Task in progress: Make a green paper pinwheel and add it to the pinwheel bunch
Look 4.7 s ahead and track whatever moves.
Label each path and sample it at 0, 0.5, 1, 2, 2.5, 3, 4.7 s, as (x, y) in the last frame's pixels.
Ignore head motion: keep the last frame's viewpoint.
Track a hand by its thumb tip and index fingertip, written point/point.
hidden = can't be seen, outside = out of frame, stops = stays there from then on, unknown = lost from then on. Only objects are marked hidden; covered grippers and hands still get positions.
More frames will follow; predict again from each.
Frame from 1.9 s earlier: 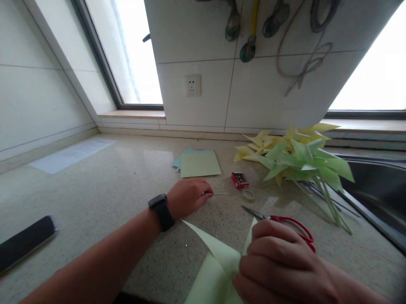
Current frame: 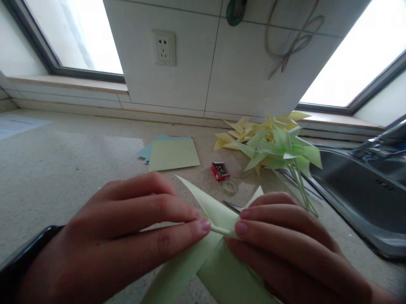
thin green paper stick: (214, 228) (213, 223) (213, 220) stops
left hand: (187, 233)/(208, 234) (186, 226)/(205, 236) (186, 230)/(202, 229) (179, 235)/(204, 226) (177, 231)/(205, 224) (178, 242)/(199, 215) (175, 242)/(203, 219)

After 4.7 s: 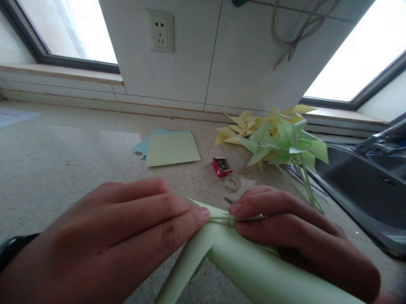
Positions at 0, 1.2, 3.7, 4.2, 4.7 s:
green paper pinwheel: (223, 243) hidden (220, 255) stops
thin green paper stick: (216, 218) hidden (213, 242) (212, 241) (214, 233)

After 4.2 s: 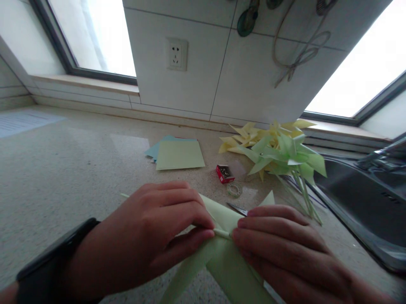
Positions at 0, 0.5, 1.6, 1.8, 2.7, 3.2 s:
green paper pinwheel: (223, 245) (225, 244) (226, 181) (227, 179) (221, 161) (199, 133)
thin green paper stick: (218, 232) (219, 226) (200, 192) (202, 190) (200, 189) (198, 178)
left hand: (212, 232)/(211, 235) (216, 233)/(214, 231) (197, 203)/(198, 201) (199, 200)/(198, 203) (203, 197)/(204, 198) (203, 178)/(205, 176)
right hand: (281, 272)/(251, 271) (256, 240)/(246, 253) (236, 179)/(246, 174) (241, 173)/(247, 171) (274, 150)/(258, 150) (205, 195)/(205, 197)

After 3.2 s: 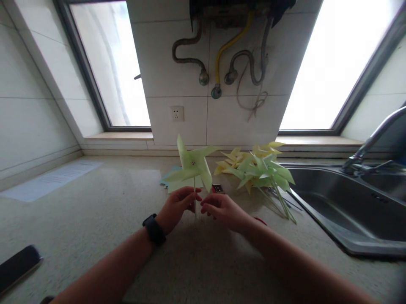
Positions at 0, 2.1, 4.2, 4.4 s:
green paper pinwheel: (192, 165) (273, 162) (271, 166) (271, 166)
thin green paper stick: (195, 194) (279, 188) stops
left hand: (197, 194)/(200, 192) (197, 208)/(197, 202) unknown
right hand: (200, 205)/(202, 208) (280, 193)/(283, 191) (280, 197)/(285, 195) (280, 198)/(284, 197)

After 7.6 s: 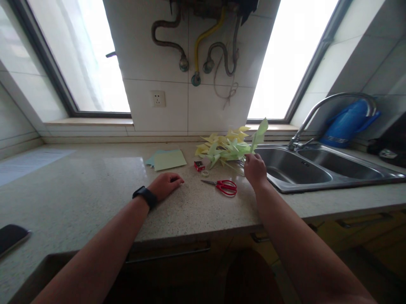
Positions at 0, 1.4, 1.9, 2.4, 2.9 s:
green paper pinwheel: (259, 136) (225, 148) (217, 150) (201, 145) (236, 134)
thin green paper stick: (251, 157) (236, 163) (231, 164) (220, 156) hidden
right hand: (242, 160)/(245, 156) (242, 165)/(247, 162) (235, 173)/(238, 170) (226, 163)/(231, 160) (245, 140)/(249, 138)

